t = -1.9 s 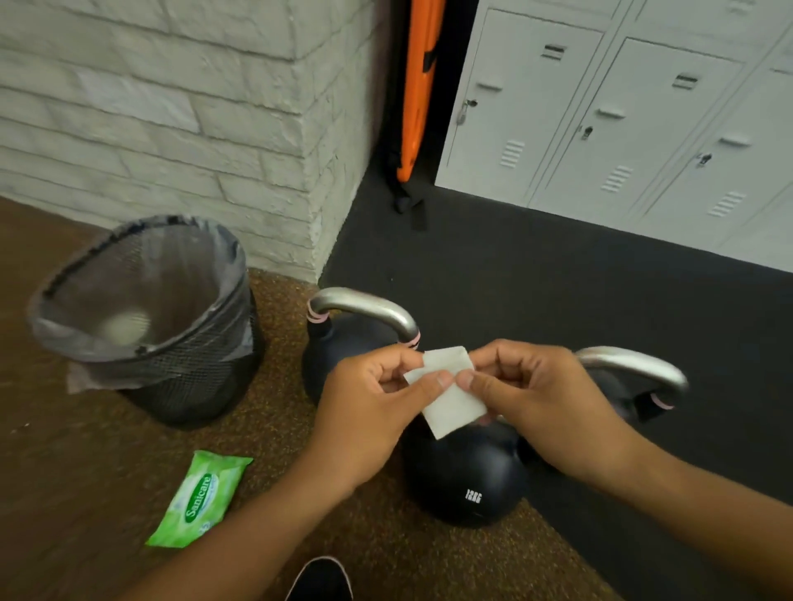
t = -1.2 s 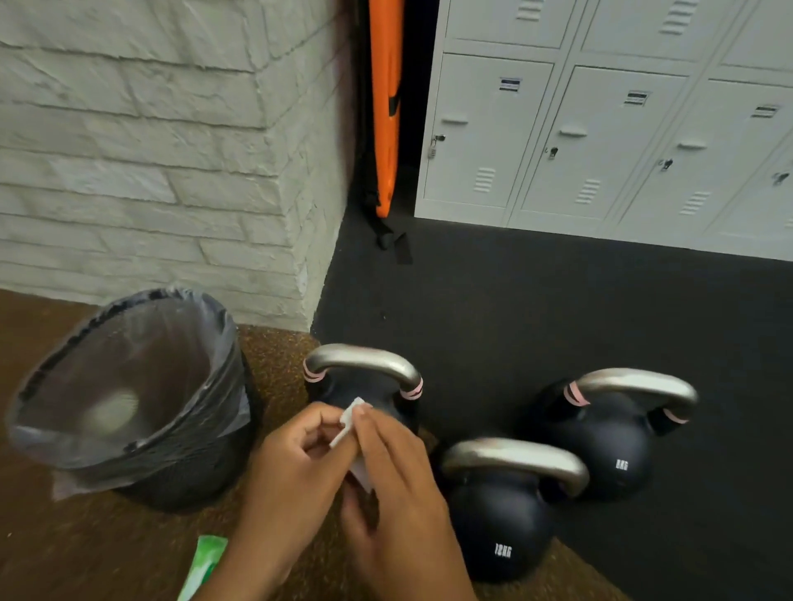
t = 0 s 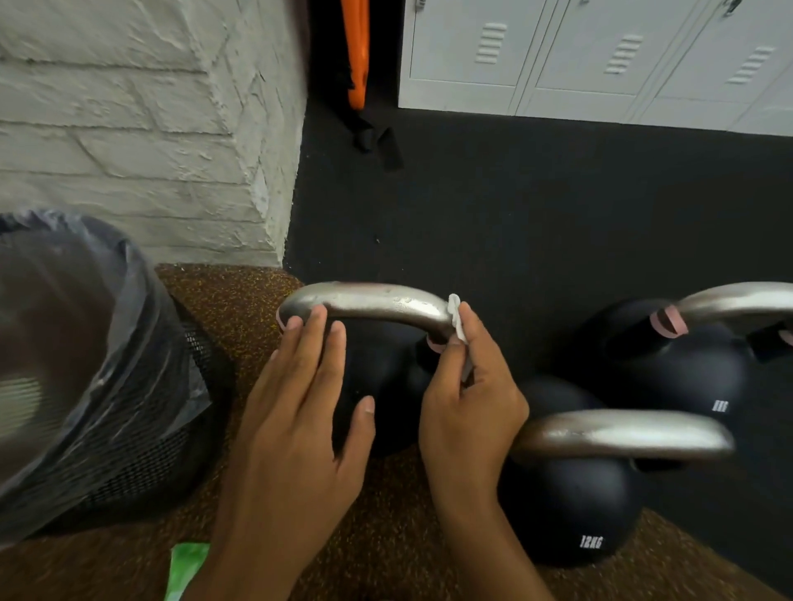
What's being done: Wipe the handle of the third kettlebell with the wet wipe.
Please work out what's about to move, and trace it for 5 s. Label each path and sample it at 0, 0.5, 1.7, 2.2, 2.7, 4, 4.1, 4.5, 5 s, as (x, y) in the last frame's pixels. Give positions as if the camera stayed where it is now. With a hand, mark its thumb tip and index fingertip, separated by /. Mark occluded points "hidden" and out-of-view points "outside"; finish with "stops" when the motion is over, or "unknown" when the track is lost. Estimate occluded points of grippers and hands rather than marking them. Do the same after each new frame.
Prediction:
white wet wipe: (456, 318) (451, 318) (445, 306) (449, 315) (449, 303) (422, 294) (412, 296) (431, 298) (426, 312)
right hand: (460, 341)/(464, 299) (454, 352)/(464, 311) (464, 329)/(453, 290) (464, 340)/(460, 298) (461, 318)/(446, 287) (443, 305)/(420, 277) (440, 316)/(418, 283) (445, 324)/(437, 285) (429, 357)/(440, 313)

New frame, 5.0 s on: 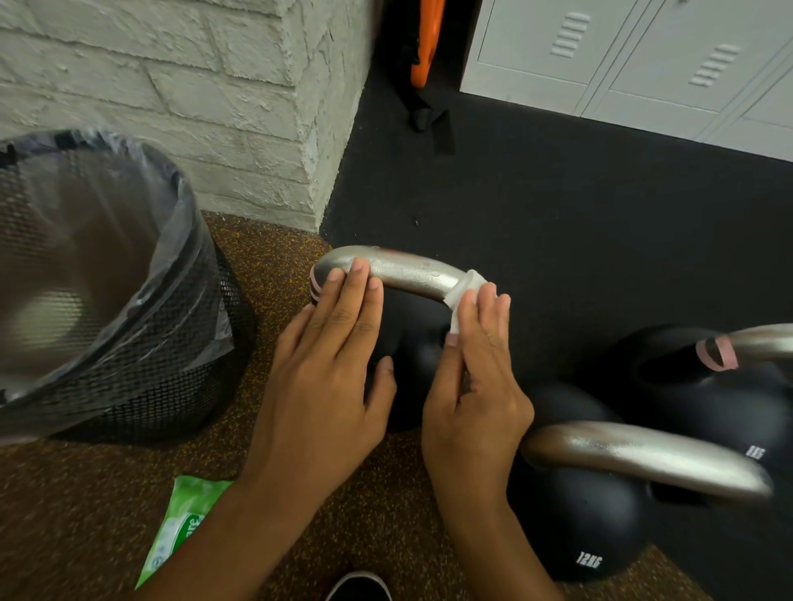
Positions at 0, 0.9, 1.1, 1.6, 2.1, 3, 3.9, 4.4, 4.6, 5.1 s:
white wet wipe: (462, 294) (448, 270) (449, 279) (479, 302) (468, 310) (438, 295) (446, 264) (440, 264) (441, 274) (430, 267)
right hand: (457, 339)/(476, 297) (459, 299)/(460, 258) (454, 323)/(466, 279) (468, 336)/(490, 307) (466, 322)/(478, 307) (442, 305)/(449, 294) (466, 275)/(448, 247) (453, 309)/(448, 247) (454, 323)/(449, 255) (441, 324)/(445, 272)

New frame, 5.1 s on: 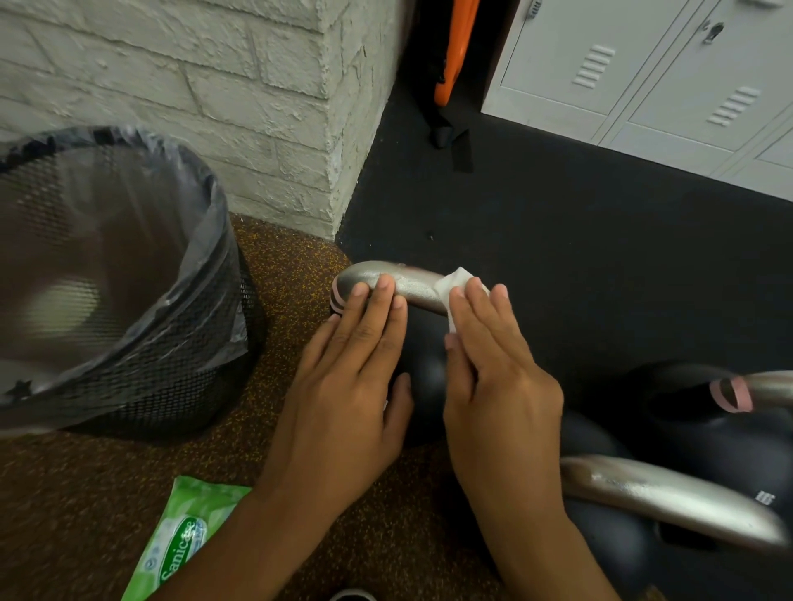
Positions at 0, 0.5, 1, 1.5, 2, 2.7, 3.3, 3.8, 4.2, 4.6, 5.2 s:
white wet wipe: (455, 288) (459, 291) (460, 297) (443, 290) (441, 293) (435, 328) (372, 337) (322, 295) (348, 281) (358, 279) (374, 274)
left hand: (398, 375)/(390, 299) (400, 375)/(390, 299) (398, 378)/(389, 300) (397, 376)/(390, 300) (402, 374)/(392, 298) (413, 363)/(414, 297) (350, 350)/(346, 340) (319, 309)/(312, 305) (336, 296)/(339, 284) (348, 293)/(339, 260) (365, 296)/(361, 261)
right hand: (461, 346)/(470, 294) (470, 344)/(475, 302) (476, 336)/(475, 306) (463, 329)/(458, 297) (462, 329)/(456, 299) (470, 347)/(453, 324) (450, 326)/(440, 301) (469, 327)/(468, 293) stops

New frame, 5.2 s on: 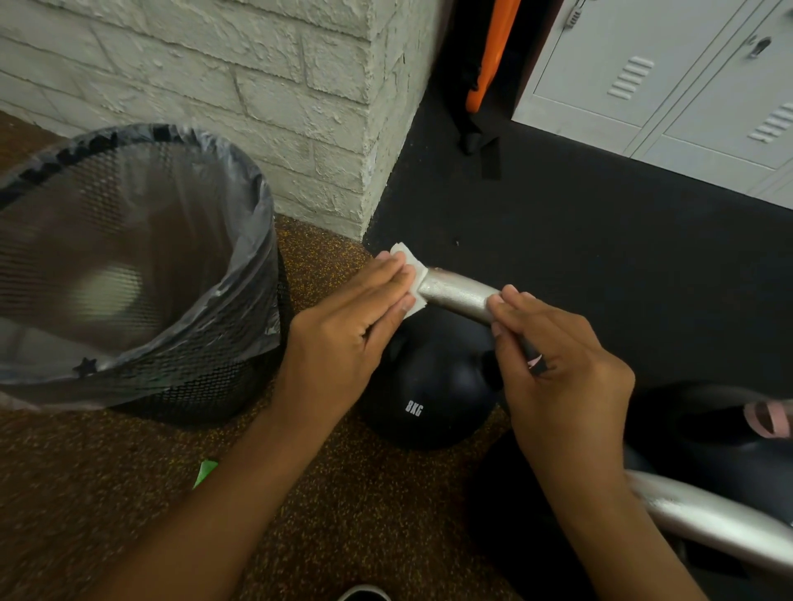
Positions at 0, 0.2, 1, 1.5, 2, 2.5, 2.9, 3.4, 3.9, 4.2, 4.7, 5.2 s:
white wet wipe: (410, 276) (403, 275) (421, 269) (410, 277) (410, 275) (409, 276) (417, 262) (446, 272) (431, 270) (447, 267) (449, 265) (459, 268)
left hand: (399, 297)/(398, 263) (399, 308)/(391, 265) (406, 295)/(408, 263) (403, 297)/(401, 268) (406, 299)/(402, 273) (402, 287)/(402, 261) (404, 252)/(422, 255) (433, 259)/(455, 260) (415, 304)/(425, 272) (433, 303)/(447, 264) (437, 303)/(451, 273) (448, 306)/(462, 274)

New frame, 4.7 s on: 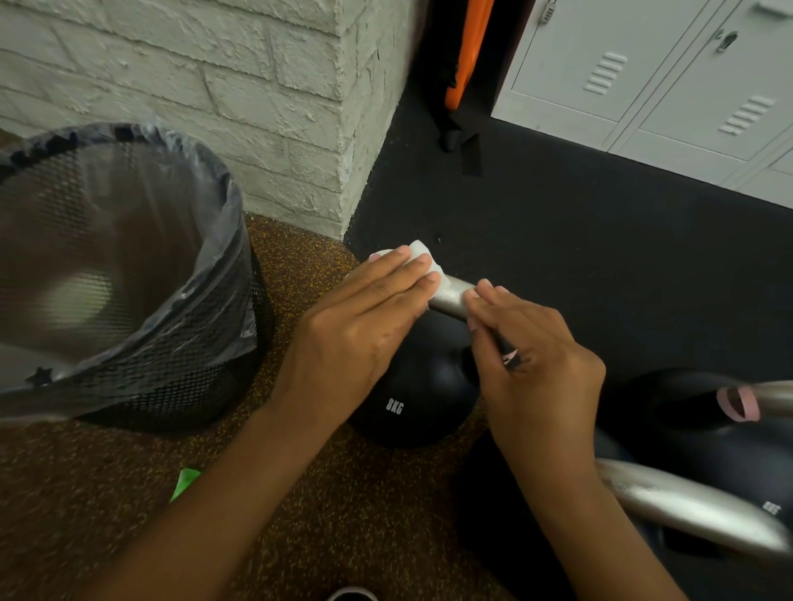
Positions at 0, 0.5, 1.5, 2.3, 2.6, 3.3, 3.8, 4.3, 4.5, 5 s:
white wet wipe: (423, 260) (433, 263) (374, 266) (402, 266) (419, 263) (381, 264) (381, 281) (387, 272) (389, 271) (436, 275)
left hand: (411, 299)/(425, 268) (423, 302)/(435, 269) (369, 296)/(363, 261) (384, 281)/(400, 243) (403, 253)/(431, 257) (367, 315)/(378, 263) (371, 332)/(390, 284) (376, 294)/(384, 265) (379, 291)/(387, 260) (426, 299)/(445, 275)

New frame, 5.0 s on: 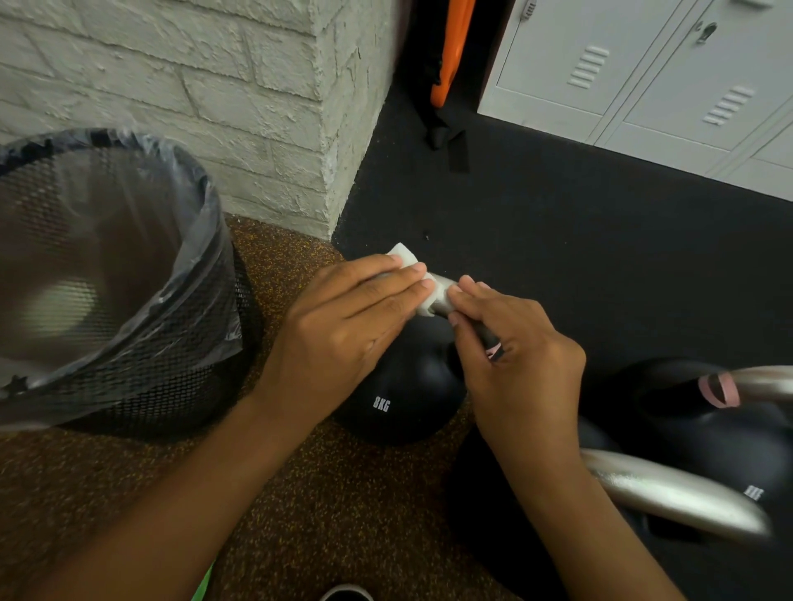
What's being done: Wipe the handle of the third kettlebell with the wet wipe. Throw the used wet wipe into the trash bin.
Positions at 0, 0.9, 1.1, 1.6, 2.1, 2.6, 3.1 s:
white wet wipe: (414, 273) (454, 282) (455, 297) (436, 282) (169, 290) hidden outside
left hand: (406, 297)/(423, 272) (458, 316)/(472, 298) (441, 296)/(443, 279) (440, 286)/(407, 212) (184, 340)/(158, 272) unknown
right hand: (458, 322)/(461, 292) (470, 341)/(477, 280) (457, 336)/(481, 265) (451, 328)/(462, 264) unknown

